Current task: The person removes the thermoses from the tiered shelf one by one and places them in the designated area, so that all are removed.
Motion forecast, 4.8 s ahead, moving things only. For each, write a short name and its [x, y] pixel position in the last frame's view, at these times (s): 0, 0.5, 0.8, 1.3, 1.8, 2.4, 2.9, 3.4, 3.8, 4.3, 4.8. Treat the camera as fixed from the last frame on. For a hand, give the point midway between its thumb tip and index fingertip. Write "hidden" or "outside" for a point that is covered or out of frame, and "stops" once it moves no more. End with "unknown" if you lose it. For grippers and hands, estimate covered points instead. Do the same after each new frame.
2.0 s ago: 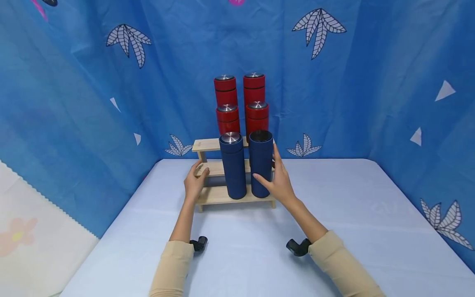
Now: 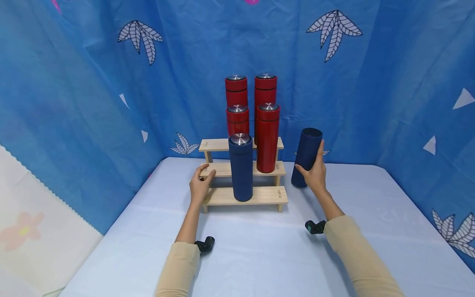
blue thermos with silver top: [241, 167] [241, 167] [241, 167] [241, 167] [241, 167] [257, 171] [316, 143] [339, 153] [334, 163] stops
right hand: [310, 154] [308, 158] [310, 159] [258, 163] [243, 168] [259, 171] [315, 150] [342, 154] [338, 163] stops

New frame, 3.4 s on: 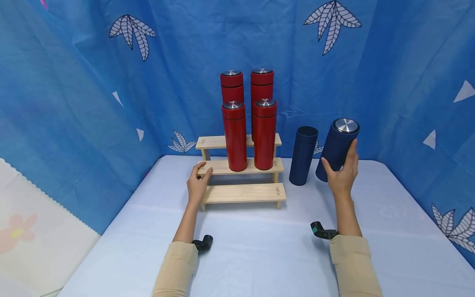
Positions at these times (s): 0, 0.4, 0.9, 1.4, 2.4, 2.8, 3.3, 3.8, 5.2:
blue thermos with silver top: [337, 149] [332, 159] [331, 159] [329, 158] [324, 156] stops
glossy red thermos: [265, 135] [265, 135] [265, 135] [265, 135] [265, 135] [263, 135] [267, 139] [319, 154] [338, 172]
right hand: [340, 149] [337, 158] [335, 157] [335, 157] [297, 137] [268, 133] [271, 139] [323, 158] [345, 174]

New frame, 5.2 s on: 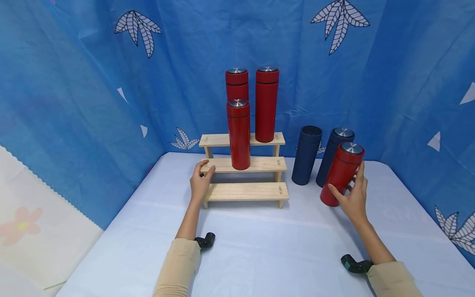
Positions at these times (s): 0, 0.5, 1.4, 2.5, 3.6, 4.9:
glossy red thermos: [239, 134] [239, 134] [239, 134] [272, 150] [309, 167] [310, 172]
right hand: [348, 175] [324, 169] [246, 138] [276, 155] [315, 170] [315, 175]

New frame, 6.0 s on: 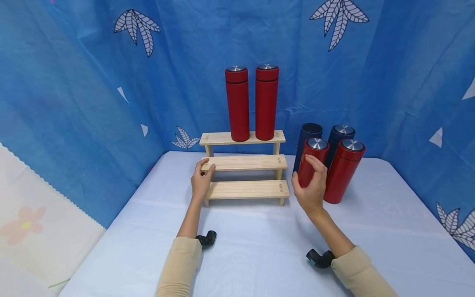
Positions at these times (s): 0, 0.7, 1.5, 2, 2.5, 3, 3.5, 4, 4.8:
matte red thermos: [266, 102] [266, 102] [266, 102] [271, 117] [292, 154] [327, 179] [350, 187] stops
right hand: [302, 166] [271, 117] [269, 101] [274, 121] [297, 160] [333, 187] [356, 194] [359, 196] [360, 197]

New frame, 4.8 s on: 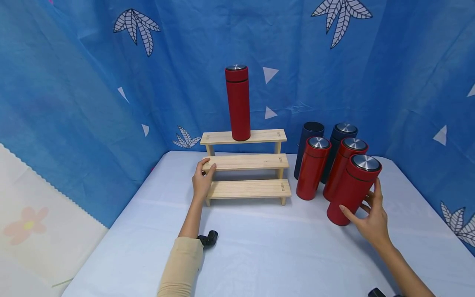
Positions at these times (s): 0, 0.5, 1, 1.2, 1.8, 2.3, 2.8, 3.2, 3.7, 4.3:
matte red thermos: [238, 102] [238, 102] [238, 102] [238, 102] [238, 102] [239, 103] [243, 110] [256, 140] [291, 169] [316, 185]
right hand: [362, 197] [361, 194] [291, 176] [276, 161] [255, 107] [240, 105] [244, 116] [259, 149] [296, 181] [321, 196]

